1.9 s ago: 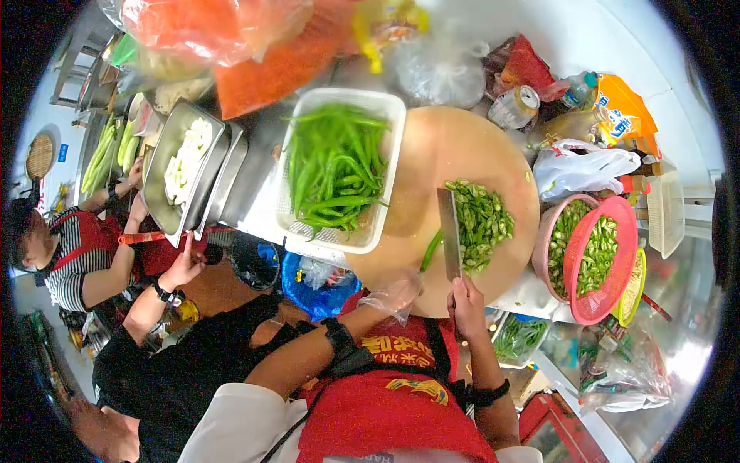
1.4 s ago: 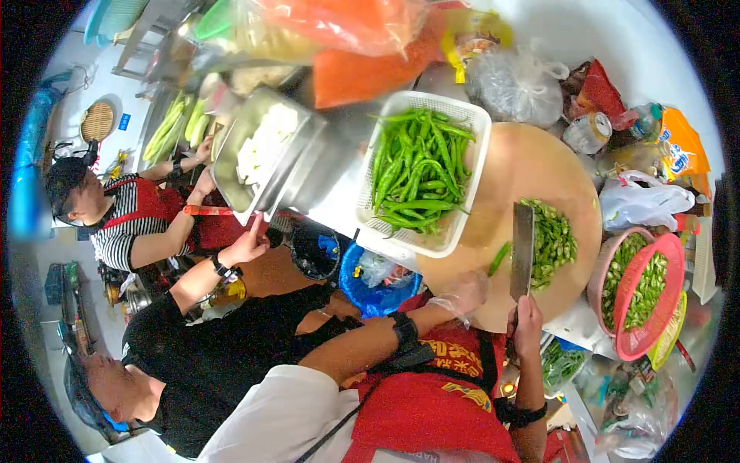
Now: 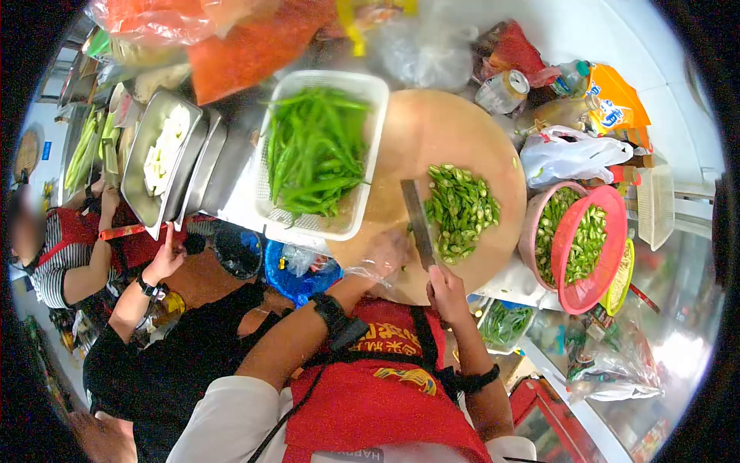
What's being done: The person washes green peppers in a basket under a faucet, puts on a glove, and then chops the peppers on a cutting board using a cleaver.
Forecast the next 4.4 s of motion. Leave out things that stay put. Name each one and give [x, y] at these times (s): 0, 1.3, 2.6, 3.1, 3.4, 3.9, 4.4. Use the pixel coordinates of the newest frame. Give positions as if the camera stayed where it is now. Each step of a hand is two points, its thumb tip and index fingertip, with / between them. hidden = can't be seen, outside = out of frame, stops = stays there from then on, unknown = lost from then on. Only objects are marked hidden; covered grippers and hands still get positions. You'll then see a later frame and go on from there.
steel cleaver: [417, 225] [444, 226] [430, 219] [425, 218] [426, 218] [419, 223] [418, 228]
left hand: [404, 247]/[401, 250] [352, 180]/[351, 177] [393, 265]/[390, 259] [402, 257]/[396, 257] [404, 250]/[399, 249] [406, 247]/[404, 249] [404, 245]/[400, 243]
right hand: [433, 268]/[427, 278] [452, 263]/[446, 275] [436, 264]/[435, 251] [432, 266]/[431, 253] [430, 266]/[428, 255] [432, 266]/[428, 259] [442, 268]/[435, 263]

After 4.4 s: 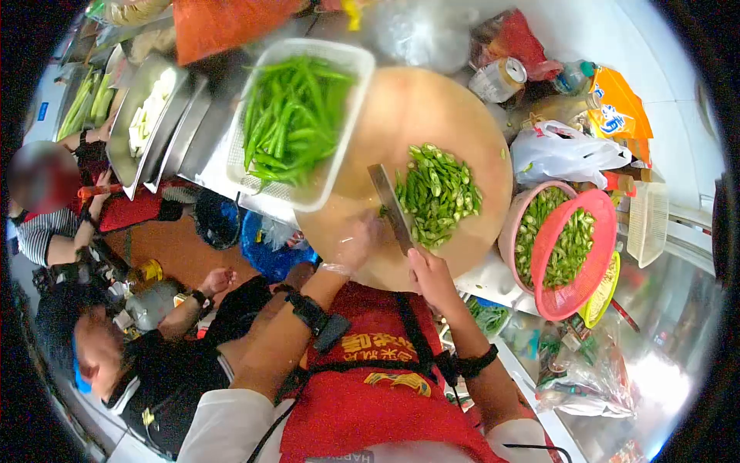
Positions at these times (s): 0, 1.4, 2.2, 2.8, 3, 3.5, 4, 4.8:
steel cleaver: [391, 208] [410, 247] [429, 209] [427, 208] [426, 212] [407, 218] [401, 227] [423, 234]
green pepper: hidden hidden hidden [335, 173] [381, 210] [372, 237] [377, 244] [300, 242]
left hand: [376, 226]/[372, 223] [324, 145]/[310, 135] [335, 159]/[322, 151] [298, 163]/[306, 154] [359, 228]/[355, 211] [355, 258]/[352, 259] [367, 279]/[364, 274] [315, 260]/[316, 261]
right hand: [412, 253]/[407, 247] [435, 284]/[435, 283] [446, 255]/[443, 243] [441, 256]/[440, 242] [440, 259]/[440, 242] [428, 268]/[423, 267] [425, 274]/[419, 265] [442, 278]/[436, 285]

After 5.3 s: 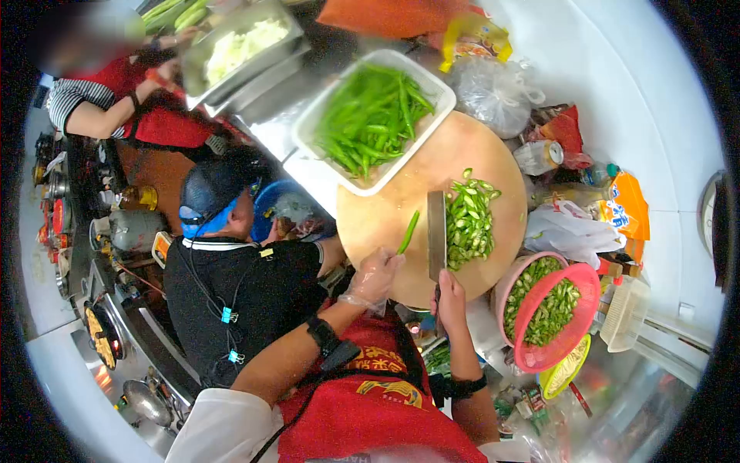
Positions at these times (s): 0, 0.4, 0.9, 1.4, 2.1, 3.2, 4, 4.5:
steel cleaver: [437, 236] [437, 222] [433, 224] [430, 230] [428, 231] [420, 240] [449, 240] [448, 239]
green pepper: [408, 233] [415, 234] [415, 237] [414, 237] [412, 240] [408, 251] hidden hidden
left hand: [401, 258]/[395, 259] [403, 259]/[398, 259] [402, 259]/[402, 257] [406, 259]/[404, 259] [404, 258]/[404, 257] [406, 257]/[406, 254] [318, 211]/[307, 202] [357, 162]/[362, 149]
right hand: [444, 271]/[431, 281] [442, 259]/[432, 273] [437, 262]/[427, 272] [433, 268]/[424, 279] [431, 273]/[421, 284] [427, 281]/[420, 290] [452, 276]/[443, 289] [450, 277]/[442, 285]

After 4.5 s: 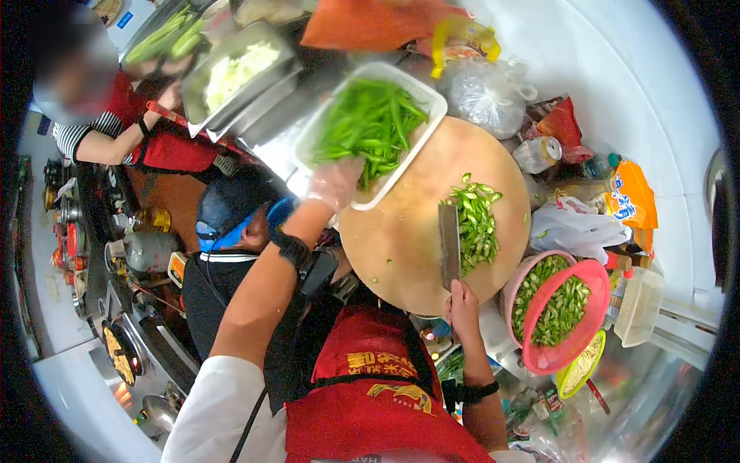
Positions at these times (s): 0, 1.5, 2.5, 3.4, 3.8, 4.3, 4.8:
steel cleaver: [450, 245] [450, 244] [452, 245] [448, 242] [441, 234] stops
green pepper: hidden [411, 217] [412, 237] [420, 236] [421, 250] stops
green pepper: hidden [410, 211] [396, 232] [388, 206] stops
left hand: [354, 177]/[358, 164] [376, 208]/[379, 206] [397, 261]/[392, 272] [410, 264]/[404, 256] [405, 276]/[399, 277] [399, 275]/[394, 279] [408, 270]/[401, 276]
right hand: [454, 283]/[447, 292] [452, 283]/[451, 280] [455, 282]/[447, 286] [453, 281]/[447, 287] [444, 277]/[438, 275] [440, 278]/[437, 271] [439, 279]/[431, 282]

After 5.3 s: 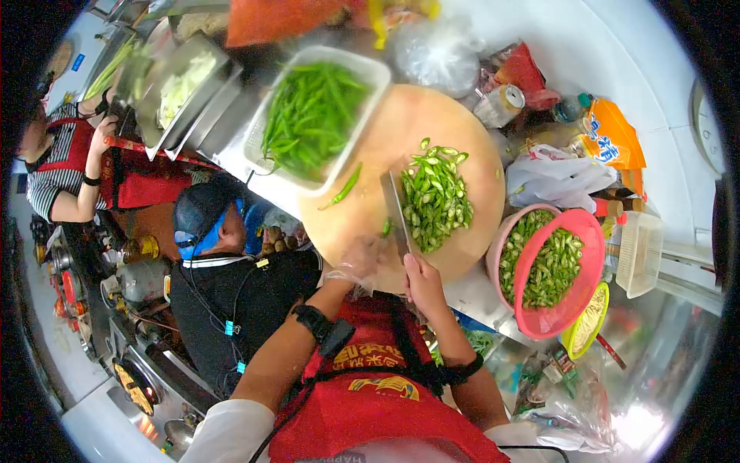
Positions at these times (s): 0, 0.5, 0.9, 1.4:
left hand: [381, 244]/[382, 248] [387, 245]/[386, 242] [381, 238]/[378, 239] [348, 236]/[346, 233]

